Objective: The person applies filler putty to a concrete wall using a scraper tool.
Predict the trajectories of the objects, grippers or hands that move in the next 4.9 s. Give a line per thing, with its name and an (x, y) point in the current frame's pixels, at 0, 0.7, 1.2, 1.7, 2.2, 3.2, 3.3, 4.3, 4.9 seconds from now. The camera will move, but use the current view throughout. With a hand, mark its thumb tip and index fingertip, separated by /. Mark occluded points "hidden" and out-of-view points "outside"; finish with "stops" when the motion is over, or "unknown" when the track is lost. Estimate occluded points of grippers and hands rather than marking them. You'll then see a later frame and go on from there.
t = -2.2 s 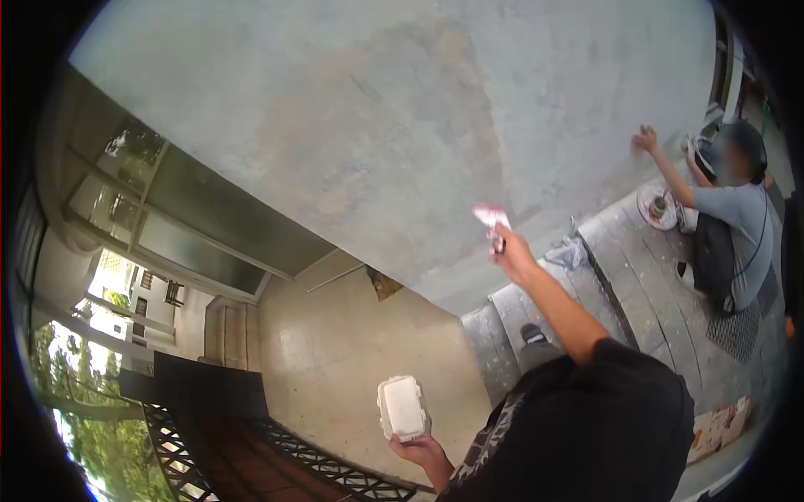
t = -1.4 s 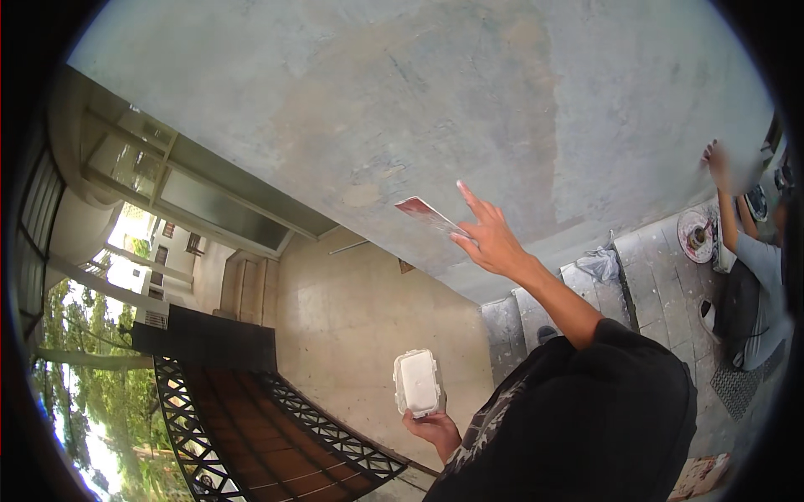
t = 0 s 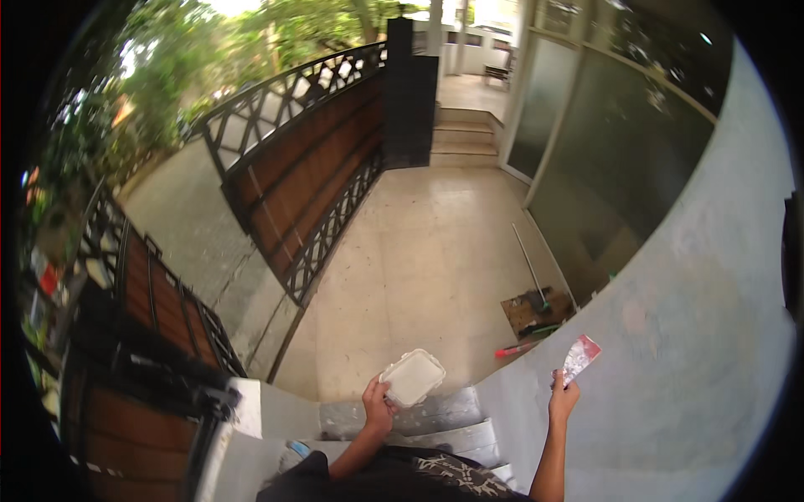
white plastic putty container: (412, 378) (420, 380) (435, 365) (443, 389) (437, 393) (434, 387) (434, 387) (437, 391) (442, 388)
red putty scraper: (578, 359) (530, 446) (532, 427) outside (462, 496) (472, 410) (468, 408) (440, 405) (455, 415)
left hand: (384, 386)/(387, 374) (397, 386)/(398, 374) (406, 367)/(413, 354) (416, 380)/(426, 372) (411, 369)/(431, 362) (406, 374)/(422, 358) (407, 374)/(422, 358) (413, 382)/(426, 366) (414, 379)/(425, 361)
right hand: (555, 375)/(548, 383) (528, 434)/(533, 436) (518, 435)/(517, 440) outside (452, 498)/(445, 500) (471, 424)/(475, 427) (469, 422)/(474, 424) (450, 412)/(455, 418) (472, 423)/(467, 426)

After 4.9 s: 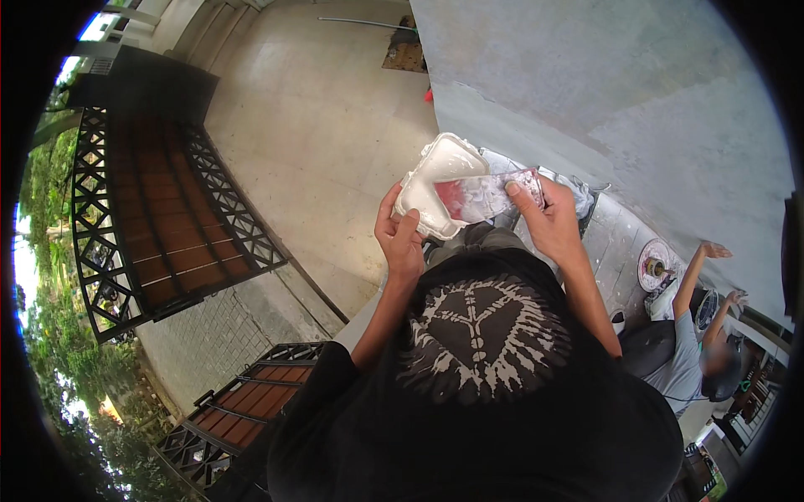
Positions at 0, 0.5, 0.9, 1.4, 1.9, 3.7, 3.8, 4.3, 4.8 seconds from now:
white plastic putty container: (442, 184) (450, 194) (449, 192) (450, 186) (451, 176) (459, 177) stops
red putty scraper: (486, 196) (472, 205) (464, 204) (462, 203) (487, 190) (497, 173) (502, 170) (493, 173) (489, 181)
left hand: (411, 209)/(399, 182) (412, 220)/(407, 183) (416, 216)/(407, 181) (422, 205)/(410, 179) (426, 202)/(407, 174) (455, 208)/(424, 178) stops
right hand: (510, 186)/(508, 193) (495, 198)/(496, 191) (484, 195)/(488, 197) (481, 196)/(484, 200) (513, 182)/(514, 202) (508, 166)/(523, 182) (514, 162)/(529, 179) (504, 164)/(520, 180) (499, 172)/(514, 183)

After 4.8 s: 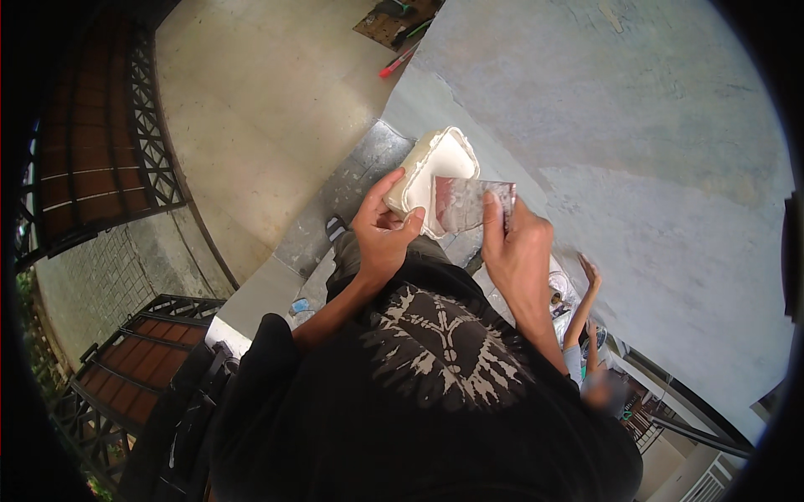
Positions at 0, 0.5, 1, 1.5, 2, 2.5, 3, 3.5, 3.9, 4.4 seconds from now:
white plastic putty container: (433, 181) (429, 181) (429, 179) (428, 180) (421, 177) (417, 172) (429, 175) (430, 177) (428, 184) (425, 186)
red putty scraper: (472, 203) (505, 183) (491, 187) (501, 191) (495, 182) (491, 190) (471, 194) (456, 209) (507, 193) (489, 185)
left hand: (419, 210)/(396, 168) (419, 211)/(395, 169) (420, 210)/(396, 168) (414, 210)/(391, 169) (398, 197)/(385, 171) (388, 193)/(379, 165) (384, 189)/(391, 159) (382, 197)/(382, 161) (389, 212)/(384, 167) (389, 213)/(382, 166)
right hand: (488, 200)/(496, 214) (525, 178)/(528, 199) (514, 186)/(520, 202) (523, 187)/(526, 209) (517, 193)/(515, 200) (525, 221)/(512, 215) (485, 232)/(489, 213) (481, 244)/(483, 226) (529, 222)/(528, 213) (505, 213)/(503, 207)

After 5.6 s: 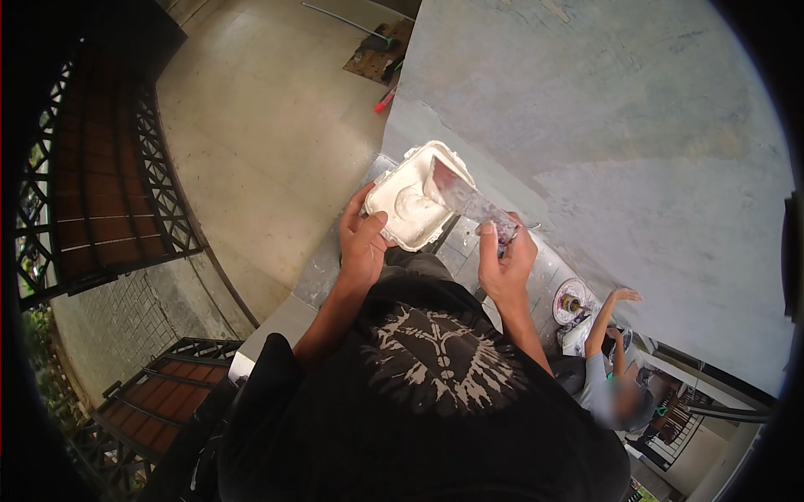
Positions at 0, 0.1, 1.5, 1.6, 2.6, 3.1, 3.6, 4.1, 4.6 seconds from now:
red putty scraper: (470, 201) (487, 198) (471, 194) (461, 192) (429, 225) (490, 191) (480, 184) (482, 188) (467, 203)
right hand: (493, 229)/(494, 219) (498, 227)/(502, 216) (483, 233)/(488, 212) (474, 231)/(479, 207) (457, 259)/(453, 236) (513, 214)/(501, 213) (498, 219)/(492, 209) (520, 212)/(504, 208) (490, 220)/(483, 229)

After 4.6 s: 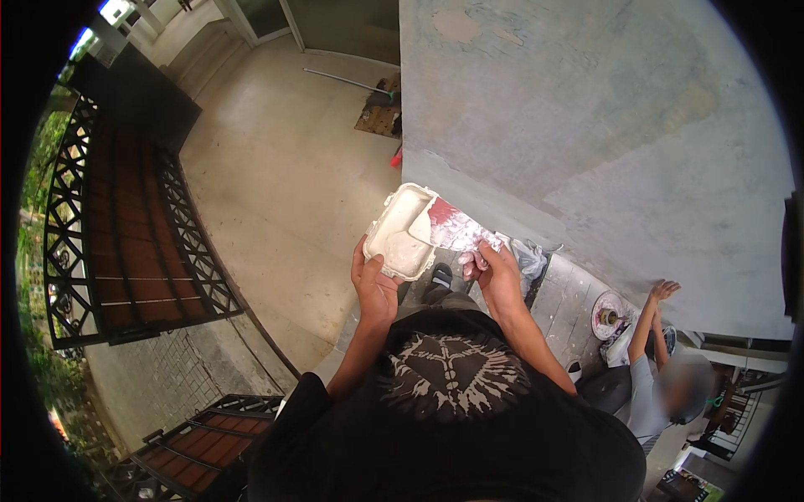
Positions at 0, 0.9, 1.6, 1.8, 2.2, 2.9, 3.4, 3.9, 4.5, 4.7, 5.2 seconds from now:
white plastic putty container: (403, 231) (397, 236) (386, 236) (384, 243) (399, 244) (408, 235) (405, 234) (397, 230) (368, 235) (366, 237) (375, 234)
red putty scraper: (459, 231) (460, 241) (458, 237) (458, 227) (459, 235) (454, 251) (465, 217) (494, 161) outside outside outside
left hand: (377, 257)/(372, 230) (375, 263)/(365, 242) (365, 265)/(354, 243) (366, 270)/(353, 248) (389, 266)/(374, 241) (398, 257)/(381, 234) (381, 256)/(372, 233) (374, 254)/(364, 232) (354, 264)/(341, 248) (353, 267)/(339, 253) (362, 264)/(348, 249)
right hand: (482, 242)/(477, 251) (480, 246)/(480, 254) (484, 245)/(481, 251) (481, 239)/(482, 241) (476, 239)/(480, 240) (474, 245)/(476, 254) (484, 247)/(480, 237) (522, 185)/(499, 187) outside outside outside

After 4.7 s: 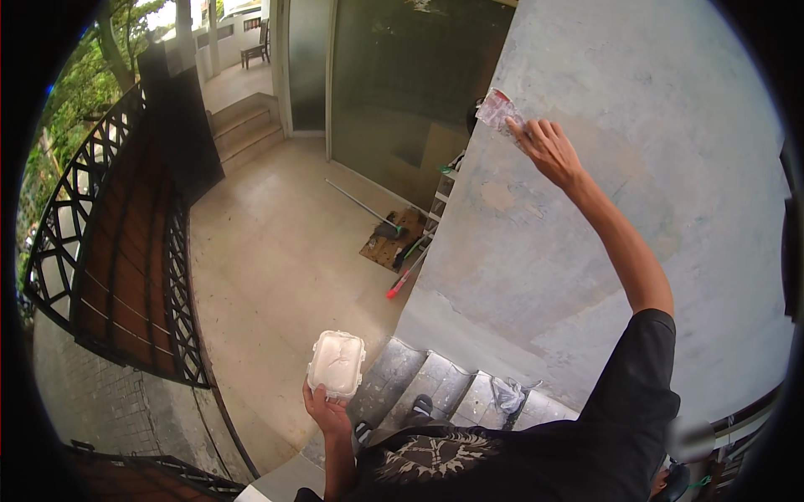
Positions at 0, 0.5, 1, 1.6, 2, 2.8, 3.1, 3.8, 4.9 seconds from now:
white plastic putty container: (337, 364) (345, 364) (344, 362) (341, 357) (370, 319) (362, 296) (358, 293) (346, 289) (345, 290)
red putty scraper: (502, 115) (508, 113) (503, 108) (535, 128) (543, 145) (516, 120) (521, 123) (533, 125) (521, 110)
left hand: (319, 387)/(310, 371) (328, 386)/(318, 370) (328, 385)/(319, 369) (327, 381)/(317, 367) (350, 335)/(346, 322) (341, 303)/(344, 293) (337, 302)/(339, 291) (324, 297)/(328, 288) (322, 297)/(329, 289)
right hand: (534, 140)/(512, 118) (532, 137)/(519, 118) (517, 142)/(511, 109) (544, 140)/(532, 124) (552, 169)/(545, 151) (523, 141)/(513, 122) (526, 143)/(516, 127) (544, 148)/(534, 128) (531, 130)/(517, 111)

